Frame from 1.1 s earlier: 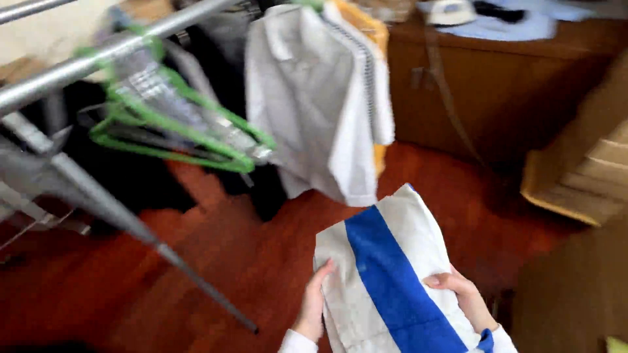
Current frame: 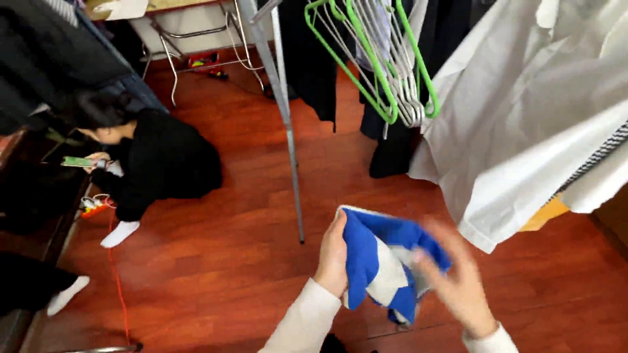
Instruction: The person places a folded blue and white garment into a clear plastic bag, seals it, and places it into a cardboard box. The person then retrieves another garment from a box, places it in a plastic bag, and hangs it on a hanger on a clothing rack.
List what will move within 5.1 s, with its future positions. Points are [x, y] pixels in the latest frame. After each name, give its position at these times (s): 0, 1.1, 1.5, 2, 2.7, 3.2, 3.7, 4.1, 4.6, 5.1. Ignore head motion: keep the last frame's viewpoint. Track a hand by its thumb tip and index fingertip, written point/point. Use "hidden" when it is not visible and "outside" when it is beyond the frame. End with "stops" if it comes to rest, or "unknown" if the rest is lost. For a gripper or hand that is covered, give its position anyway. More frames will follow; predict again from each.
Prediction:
blue and white striped garment: [388, 263] [371, 212] [391, 207] [315, 209] [327, 202] [291, 181] [271, 165] [289, 192] [296, 201] [276, 155]
green plastic hanger: [358, 61] [358, 61] [358, 61] [358, 61] [358, 61] [358, 61] [346, 37] [341, 121] [381, 209] [353, 196]
left hand: [340, 210]/[359, 214] [322, 226]/[341, 186] [315, 210]/[330, 189] [331, 160]/[332, 146] [285, 198]/[276, 187] [286, 141]/[293, 127] [264, 132]/[275, 106] [270, 140]/[280, 117] [293, 150]/[298, 137] [316, 181]/[318, 150]
right hand: [416, 256]/[426, 223] [414, 172]/[392, 169] [474, 177]/[460, 170] [341, 178]/[340, 171] [354, 179]/[351, 177] [358, 70]/[373, 47] [376, 45]/[384, 41] [363, 156]/[350, 133] [411, 260]/[400, 237] [357, 224]/[351, 205]

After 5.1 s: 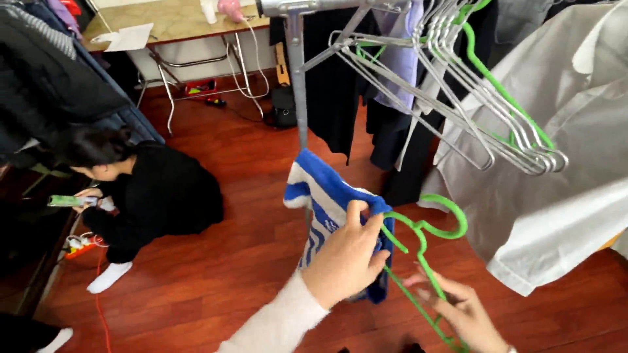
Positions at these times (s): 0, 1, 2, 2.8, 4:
blue and white striped garment: [334, 221] [328, 252] [387, 274] [391, 261] [378, 78]
green plastic hanger: [412, 260] [421, 209] [399, 241] [386, 180] [394, 42]
left hand: [386, 253]/[384, 216] [334, 188]/[324, 185] [332, 233]/[333, 224] [408, 202]/[416, 214] [428, 151]/[420, 130]
right hand: [422, 294]/[411, 270] [370, 284]/[378, 268] [440, 256]/[434, 248] [403, 232]/[395, 228] [487, 189]/[509, 142]

